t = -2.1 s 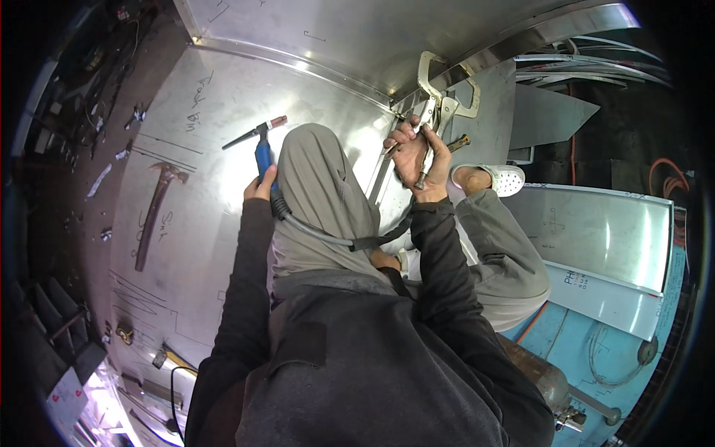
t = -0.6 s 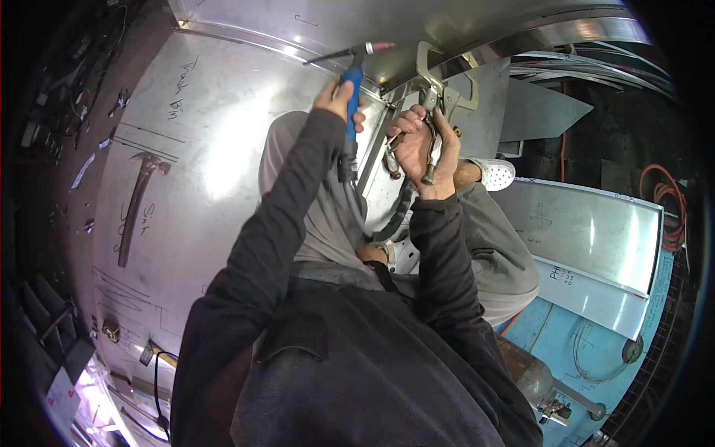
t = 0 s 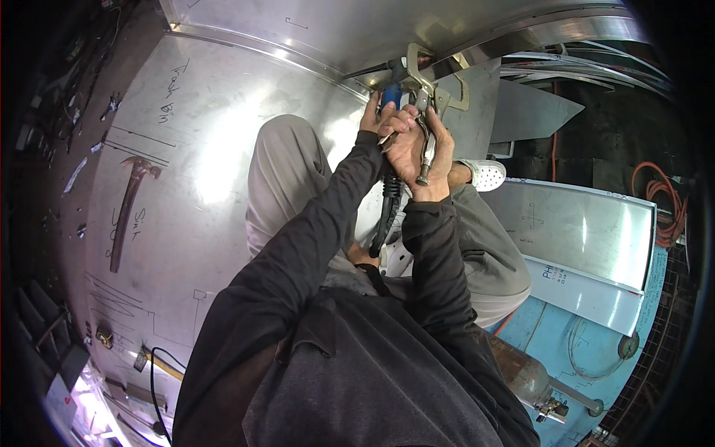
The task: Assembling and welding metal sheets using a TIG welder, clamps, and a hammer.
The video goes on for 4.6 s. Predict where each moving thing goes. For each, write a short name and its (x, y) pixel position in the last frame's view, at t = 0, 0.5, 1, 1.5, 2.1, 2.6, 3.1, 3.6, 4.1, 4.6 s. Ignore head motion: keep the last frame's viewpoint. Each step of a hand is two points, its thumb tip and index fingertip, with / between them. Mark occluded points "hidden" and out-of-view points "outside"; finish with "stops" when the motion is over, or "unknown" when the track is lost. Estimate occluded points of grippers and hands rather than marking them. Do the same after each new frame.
blue-handled TIG welding torch: (391, 97) (390, 97) (385, 95) (389, 97) (331, 114) (334, 127) (357, 125) (393, 67) (410, 62) (405, 67)
locking C-clamp pliers: (427, 98) (427, 98) (426, 98) (425, 98) (421, 103) (423, 106) (443, 97) (442, 97) (445, 99) (440, 105)
left hand: (380, 101)/(392, 93) (379, 101)/(387, 92) (364, 96)/(396, 108) (376, 100)/(378, 97) (362, 121)/(335, 109) (369, 144)/(340, 127) (392, 141)/(358, 117) (406, 81)/(371, 49) (417, 76)/(386, 49) (423, 80)/(392, 52)
right hand: (434, 109)/(419, 115) (435, 108)/(419, 114) (435, 108)/(419, 114) (434, 108)/(420, 114) (409, 125)/(387, 102) (405, 136)/(384, 105) (428, 124)/(407, 97) (431, 122)/(413, 102) (438, 123)/(428, 116) (431, 121)/(420, 114)

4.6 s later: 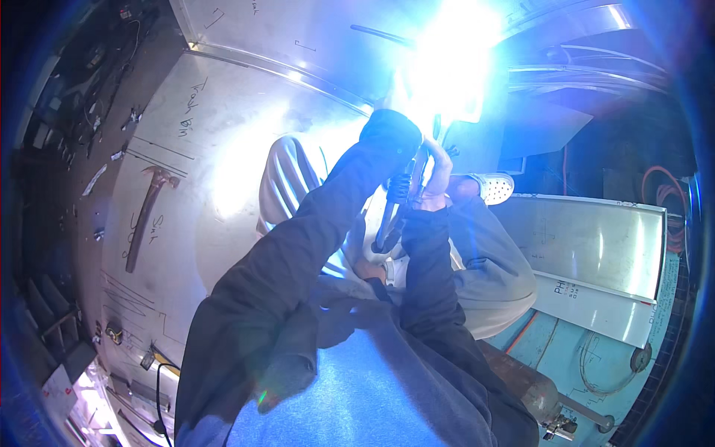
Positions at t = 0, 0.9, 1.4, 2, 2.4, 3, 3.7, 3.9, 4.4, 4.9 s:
blue-handled TIG welding torch: (404, 85) (410, 83) (312, 132) (346, 126) (363, 120) (364, 121) (372, 112) (370, 111) (224, 214) (233, 214)
locking C-clamp pliers: (439, 121) (442, 113) (394, 152) (396, 136) (394, 134) (396, 133) (399, 134) (401, 133) (385, 171) (388, 170)
left hand: (421, 96)/(392, 72) (417, 96)/(381, 70) (324, 138)/(298, 125) (357, 134)/(331, 116) (372, 129)/(344, 113) (375, 129)/(348, 116) (374, 115)/(352, 97) (376, 118)/(358, 109) (225, 196)/(226, 197) (226, 195)/(209, 181)
right hand: (431, 136)/(421, 130) (434, 137)/(424, 127) (393, 169)/(376, 149) (392, 152)/(378, 133) (384, 148)/(371, 136) (387, 149)/(378, 148) (387, 149)/(378, 144) (389, 151)/(380, 145) (385, 191)/(379, 194) (420, 174)/(420, 181)

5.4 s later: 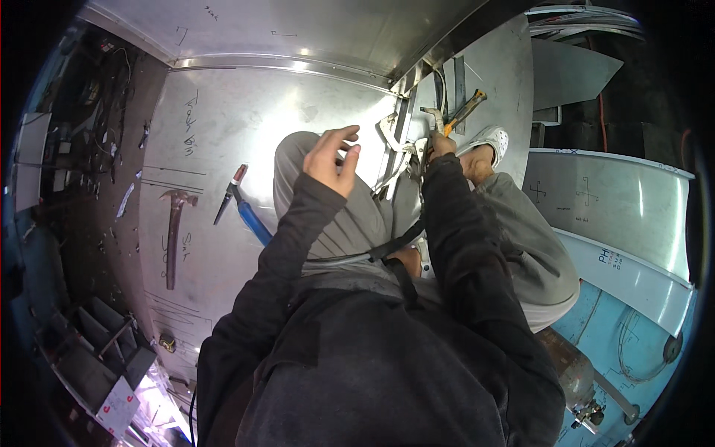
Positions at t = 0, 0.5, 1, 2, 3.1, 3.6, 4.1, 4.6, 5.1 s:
yellow-handled ball-peen hammer: (459, 116) (453, 132) (385, 187) (425, 147) (366, 113) (361, 111) (354, 111) (360, 110) (382, 115)
left hand: (355, 147)/(355, 127) (434, 117)/(435, 102) (385, 192)/(389, 177) (431, 142)/(423, 140) (369, 90)/(368, 84) (370, 88)/(372, 83) (361, 90)/(360, 87) (365, 83)/(370, 82) (381, 73)/(384, 80)
right hand: (432, 129)/(435, 134) (447, 142)/(447, 148) (399, 161)/(399, 144) (565, 125)/(572, 104) (445, 61)/(433, 60) (444, 57)/(433, 54) (444, 57)/(434, 52) (462, 43)/(442, 39) (475, 15)/(445, 10)

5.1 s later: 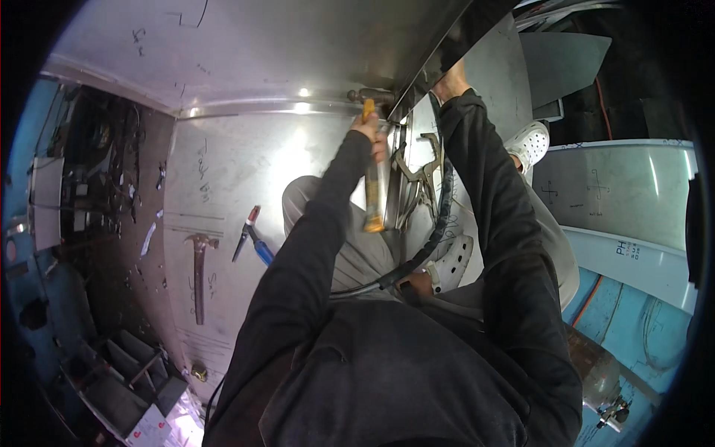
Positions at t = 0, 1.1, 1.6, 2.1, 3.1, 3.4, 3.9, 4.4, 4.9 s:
yellow-handled ball-peen hammer: (372, 156) outside hidden (213, 264) (266, 329) stops
left hand: (371, 108)/(376, 113) outside unknown

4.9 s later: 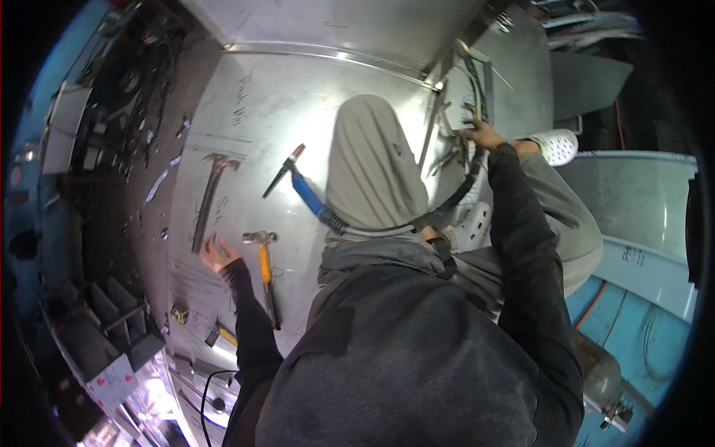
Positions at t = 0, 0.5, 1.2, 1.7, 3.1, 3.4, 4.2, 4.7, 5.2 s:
yellow and black tape measure: (179, 314) (179, 314) (182, 313) (180, 288) (456, 151) (492, 141) (496, 123) (496, 123) (483, 150)
left hand: (220, 240)/(213, 236) (269, 188)/(263, 183) (195, 317)/(186, 319) (179, 274)/(170, 277) (441, 107)/(438, 110) (402, 115)/(400, 103) (384, 122)/(384, 115) (381, 125)/(381, 118) (554, 294)/(572, 282)
right hand: (462, 130)/(466, 120) (436, 139)/(446, 125) (474, 131)/(478, 123) (473, 113)/(478, 121) (453, 139)/(449, 126) (489, 134)/(485, 133) (486, 116)/(486, 116) (486, 116)/(487, 116) (479, 135)/(478, 140)

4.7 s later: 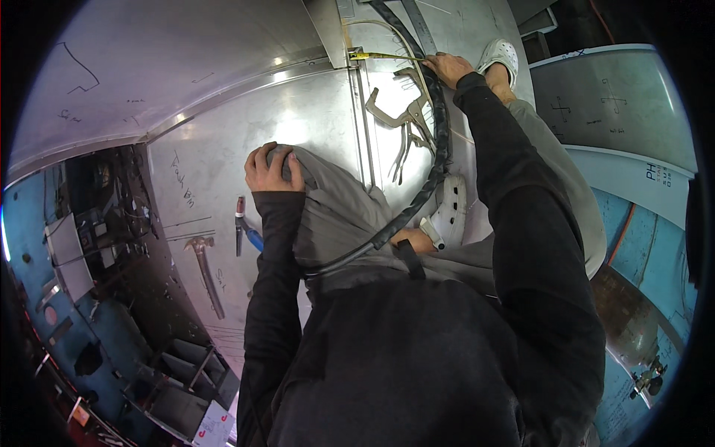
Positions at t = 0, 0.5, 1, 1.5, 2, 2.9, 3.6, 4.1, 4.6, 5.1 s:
yellow-handled ball-peen hammer: (270, 310) (270, 310) (270, 310) (270, 310) (270, 310) (270, 310) (270, 310) (270, 310) (273, 313) (275, 172)
rusty claw hammer: (207, 274) (207, 274) (207, 274) (207, 274) (207, 274) (213, 273) (252, 184) (213, 306) (227, 309) (227, 309)
yellow and black tape measure: (439, 67) (433, 112) (425, 139) (414, 159) stops
left hand: (292, 160)/(289, 151) outside outside (220, 249)/(214, 248) (240, 253)/(234, 259) (215, 257)/(206, 253) (243, 139)/(252, 135) (221, 297)/(204, 284) (284, 305)/(269, 302) (268, 127)/(261, 116)
right hand: (425, 61)/(428, 59) (425, 90)/(429, 92) (427, 107)/(428, 111) (406, 127)/(418, 122) outside/(350, 0) (359, 4)/(341, 6) (375, 6)/(367, 2) outside outside outside

